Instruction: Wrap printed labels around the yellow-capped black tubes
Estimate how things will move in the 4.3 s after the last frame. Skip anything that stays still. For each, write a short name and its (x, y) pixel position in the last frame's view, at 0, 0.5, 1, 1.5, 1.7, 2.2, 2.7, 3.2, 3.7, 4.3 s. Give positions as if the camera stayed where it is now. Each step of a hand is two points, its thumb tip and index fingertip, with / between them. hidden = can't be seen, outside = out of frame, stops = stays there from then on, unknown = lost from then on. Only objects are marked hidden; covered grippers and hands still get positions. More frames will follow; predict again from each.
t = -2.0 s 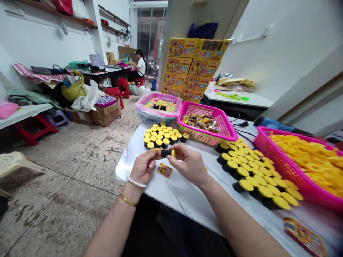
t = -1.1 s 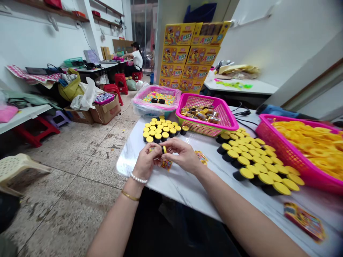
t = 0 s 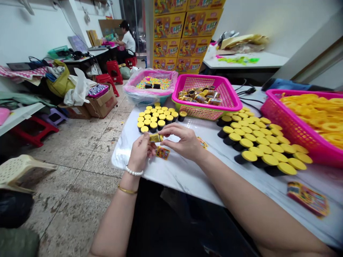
yellow-capped black tube: (156, 138) (160, 131) (158, 138) (190, 98) hidden hidden hidden hidden hidden hidden
printed label sleeve: (154, 138) (158, 130) (156, 138) (189, 98) hidden hidden hidden hidden hidden hidden
printed label sleeve: (163, 153) (163, 153) (163, 153) (163, 153) (163, 153) (159, 153) (160, 137) (161, 133) (158, 137) (160, 131)
left hand: (150, 132)/(154, 139) (165, 134)/(162, 132) (155, 128)/(156, 141) (154, 128)/(159, 135) (156, 130)/(155, 139) (158, 137)/(155, 143) (158, 136)/(156, 141) (158, 135)/(157, 137) (155, 134)/(153, 138) (156, 132)/(154, 133)
right hand: (159, 143)/(157, 137) (163, 131)/(162, 135) (158, 140)/(158, 134) (182, 105)/(190, 91) (172, 130)/(173, 122) (161, 152)/(162, 153) (157, 138)/(163, 131) (157, 136)/(162, 135) (160, 130)/(158, 134) (160, 133)/(162, 137)

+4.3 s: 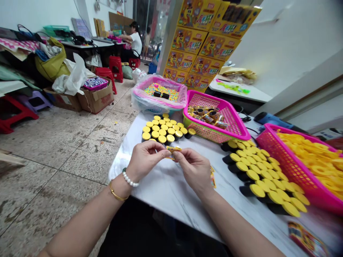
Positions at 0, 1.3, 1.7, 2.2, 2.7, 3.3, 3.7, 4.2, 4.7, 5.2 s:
printed label sleeve: (173, 149) (172, 150) (167, 151) (169, 155) (163, 149) stops
yellow-capped black tube: (170, 140) (170, 140) (170, 140) (174, 142) (176, 149) (179, 151) (178, 155) (184, 150) (176, 154) (179, 155)
left hand: (171, 151)/(166, 151) (167, 146)/(163, 148) (175, 155)/(172, 155) (171, 152)/(167, 156) (166, 145)/(161, 148) (164, 141)/(163, 147) (163, 139)/(160, 149) (164, 141)/(158, 146) (166, 143)/(160, 148) (168, 143)/(161, 151)
right hand: (174, 152)/(174, 156) (177, 150)/(175, 158) (174, 149)/(171, 157) (174, 144)/(177, 142) (182, 148)/(178, 145) (179, 154)/(183, 149) (176, 158)/(183, 155) (182, 153)/(188, 147) (178, 155)/(181, 151) (175, 156)/(182, 152)

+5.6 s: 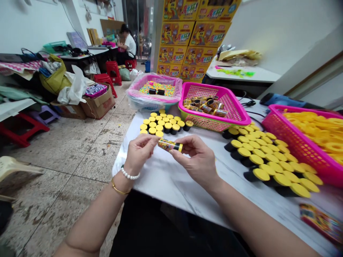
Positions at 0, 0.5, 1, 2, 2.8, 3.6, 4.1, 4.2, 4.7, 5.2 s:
printed label sleeve: (166, 145) (160, 148) (158, 144) (167, 155) hidden hidden hidden hidden hidden hidden
yellow-capped black tube: (173, 146) (164, 149) (161, 145) (168, 156) hidden hidden hidden hidden hidden hidden
printed label sleeve: hidden hidden hidden hidden (201, 162) (150, 156) (155, 161) (151, 157) stops
left hand: (160, 138)/(158, 140) (169, 148)/(166, 146) (170, 147)/(167, 144) (167, 143)/(166, 155) (165, 145)/(160, 150) (154, 162)/(152, 170) (151, 158)/(151, 162) (148, 156)/(150, 161) (144, 154)/(144, 158) (150, 160)/(149, 160)
right hand: (170, 150)/(177, 145) (169, 153)/(165, 143) (165, 151)/(165, 146) (170, 159)/(169, 153) (204, 160)/(206, 160) (153, 158)/(157, 156) (159, 152)/(156, 149) (158, 151)/(157, 150) (156, 153)/(164, 164) (154, 158)/(161, 169)

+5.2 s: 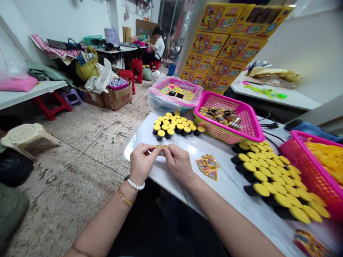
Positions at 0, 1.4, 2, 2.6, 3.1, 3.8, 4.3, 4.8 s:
yellow-capped black tube: (170, 133) (165, 139) (164, 141) (161, 143) (158, 147) (158, 149) (162, 140) hidden
printed label sleeve: (160, 146) (157, 141) (157, 143) (158, 143) (156, 148) (156, 148) (160, 138) hidden
left hand: (160, 148)/(158, 148) (155, 140)/(155, 140) (156, 141)/(155, 140) (162, 141)/(161, 138) (158, 142)/(158, 145) (156, 136)/(155, 148) (154, 135)/(155, 144) (155, 138)/(153, 142)
right hand: (163, 147)/(167, 158) (167, 140)/(167, 138) (163, 146)/(162, 137) (165, 145)/(162, 140) (158, 147)/(159, 147) (160, 150)/(162, 146) (170, 140)/(172, 136) (165, 145)/(166, 145)

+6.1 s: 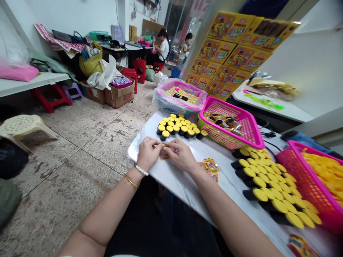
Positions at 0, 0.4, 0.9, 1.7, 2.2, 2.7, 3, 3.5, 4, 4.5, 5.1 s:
printed label sleeve: (165, 148) (170, 144) (164, 145) (161, 140) (160, 140) (163, 141) (161, 140) (165, 144) (168, 146) (177, 139) (167, 133)
yellow-capped black tube: (165, 135) (165, 135) (165, 135) (165, 135) (165, 135) (165, 135) (165, 135) (165, 135) (166, 133) (187, 130) (176, 135)
left hand: (162, 144)/(162, 147) (157, 138)/(159, 146) (160, 143)/(161, 146) (161, 142)/(158, 142) (162, 142)/(159, 144) (162, 142)/(159, 144) (159, 141)/(157, 142) (160, 142)/(157, 144) (166, 145)/(164, 145) (171, 135)/(167, 135) (164, 131)/(162, 132)
right hand: (165, 147)/(164, 149) (172, 138)/(173, 148) (168, 140)/(172, 152) (166, 139)/(168, 150) (166, 139)/(168, 150) (167, 139)/(168, 150) (164, 142)/(164, 148) (167, 145)/(165, 147) (164, 136)/(165, 133) (182, 131)/(184, 125) (179, 134)/(176, 133)

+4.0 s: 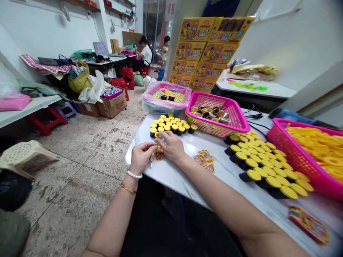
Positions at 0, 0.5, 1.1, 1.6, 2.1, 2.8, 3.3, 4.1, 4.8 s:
printed label sleeve: (159, 148) (162, 140) (156, 137) (157, 137) (158, 144) (169, 144) (166, 145) (169, 152) hidden
yellow-capped black tube: (158, 136) (175, 129) (166, 136) (166, 137) (163, 145) (172, 144) (169, 147) (171, 152) hidden
left hand: (158, 146)/(157, 147) (162, 137)/(158, 137) (155, 134)/(153, 135) (154, 133)/(152, 136) (166, 140)/(164, 140) (173, 146)/(171, 144) (173, 147)/(170, 144) (169, 142)/(169, 151) (153, 134)/(153, 139)
right hand: (156, 138)/(157, 135) (171, 131)/(172, 125) (168, 134)/(166, 133) (166, 138)/(166, 134) (165, 146)/(164, 140) (172, 149)/(173, 145) (171, 148)/(173, 148) (172, 151)/(171, 145) (192, 133)/(192, 132)

